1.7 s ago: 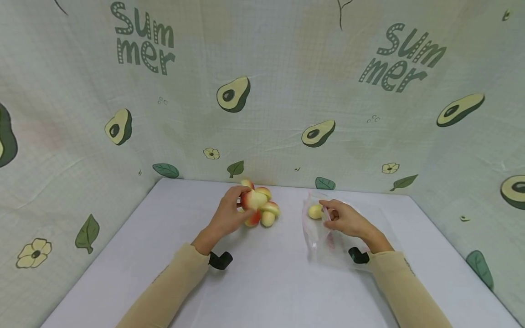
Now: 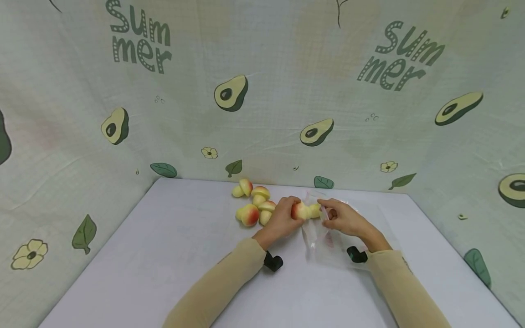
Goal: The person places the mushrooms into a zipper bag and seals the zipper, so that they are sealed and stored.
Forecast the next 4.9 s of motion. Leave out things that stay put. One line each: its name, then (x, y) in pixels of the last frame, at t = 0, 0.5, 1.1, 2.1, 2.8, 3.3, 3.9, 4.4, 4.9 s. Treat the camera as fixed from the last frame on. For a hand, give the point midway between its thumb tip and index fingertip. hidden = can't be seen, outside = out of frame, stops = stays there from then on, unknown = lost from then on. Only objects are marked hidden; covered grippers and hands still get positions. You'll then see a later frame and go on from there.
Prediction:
yellow and red toy mushroom: (301, 211) (300, 210) (304, 208) (310, 209) (310, 210) (309, 207) (313, 208) (315, 211) (317, 212)
yellow and red toy mushroom: (316, 210) (316, 210) (316, 210) (327, 212) (328, 212) hidden hidden hidden hidden
left hand: (304, 212) (302, 210) (306, 209) (312, 209) (311, 210) (309, 210) (310, 211) (313, 216) (313, 216)

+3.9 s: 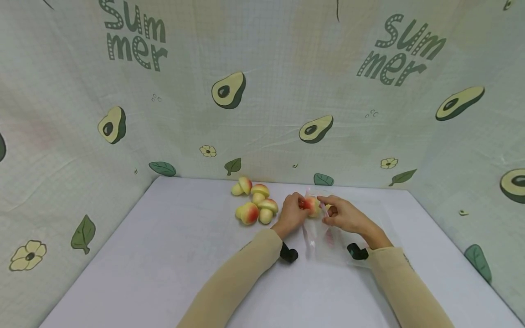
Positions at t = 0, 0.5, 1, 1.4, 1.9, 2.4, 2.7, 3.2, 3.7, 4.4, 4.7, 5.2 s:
left hand: (309, 209) (313, 213) (313, 214) (309, 214) (305, 218) (290, 218) (271, 211) (251, 210) (244, 216) (246, 215) stops

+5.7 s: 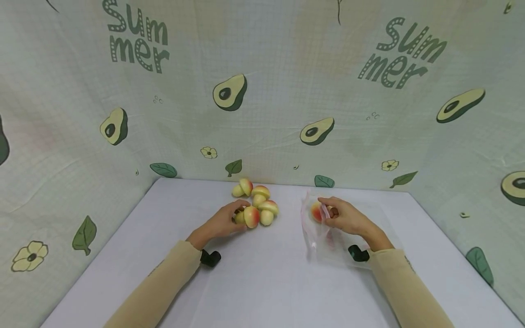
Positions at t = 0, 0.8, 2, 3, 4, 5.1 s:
yellow and red toy mushroom: (249, 217) (250, 219) (278, 225) (293, 222) (309, 217) (310, 212)
left hand: (249, 219) (248, 221) (277, 227) (293, 223) (307, 218) (306, 214)

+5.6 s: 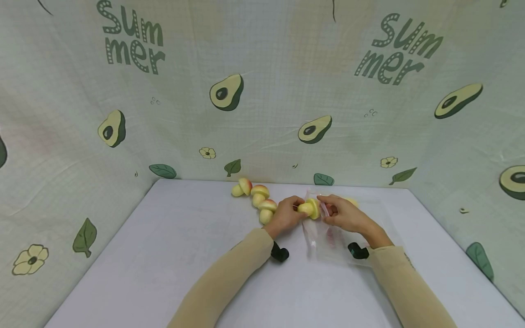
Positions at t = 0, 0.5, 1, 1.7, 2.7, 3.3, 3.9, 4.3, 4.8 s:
yellow and red toy mushroom: (351, 203) (355, 205) (358, 206) (361, 207) stops
left hand: (308, 211) (311, 209) (311, 208) (311, 209) (313, 211) (309, 217) (296, 221) (284, 217) (271, 210)

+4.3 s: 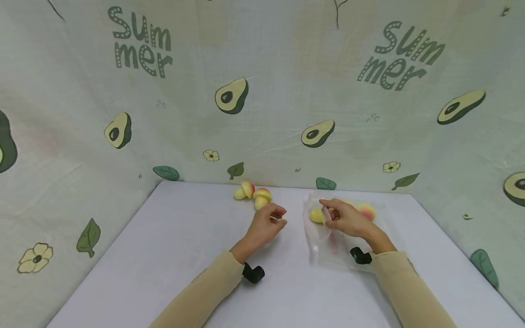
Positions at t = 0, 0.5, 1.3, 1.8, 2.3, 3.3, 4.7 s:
yellow and red toy mushroom: (270, 213) (270, 213) (270, 213) (272, 214) (274, 215) (279, 217) (284, 219)
left hand: (287, 220) (273, 212) (271, 215) (271, 215) (271, 215) (277, 218) (282, 219)

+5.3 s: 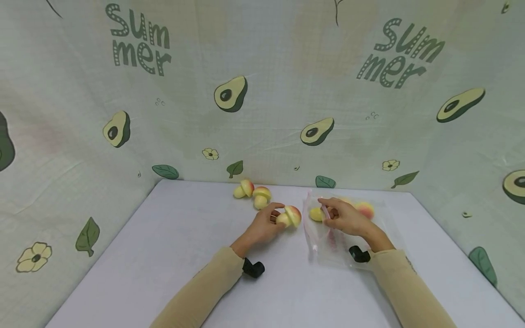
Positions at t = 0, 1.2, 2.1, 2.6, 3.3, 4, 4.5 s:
yellow and red toy mushroom: (289, 218) (310, 228) (316, 227) (321, 227) (324, 229) stops
left hand: (287, 218) (309, 228) (318, 228) (323, 228) (322, 229) (324, 229) (317, 227)

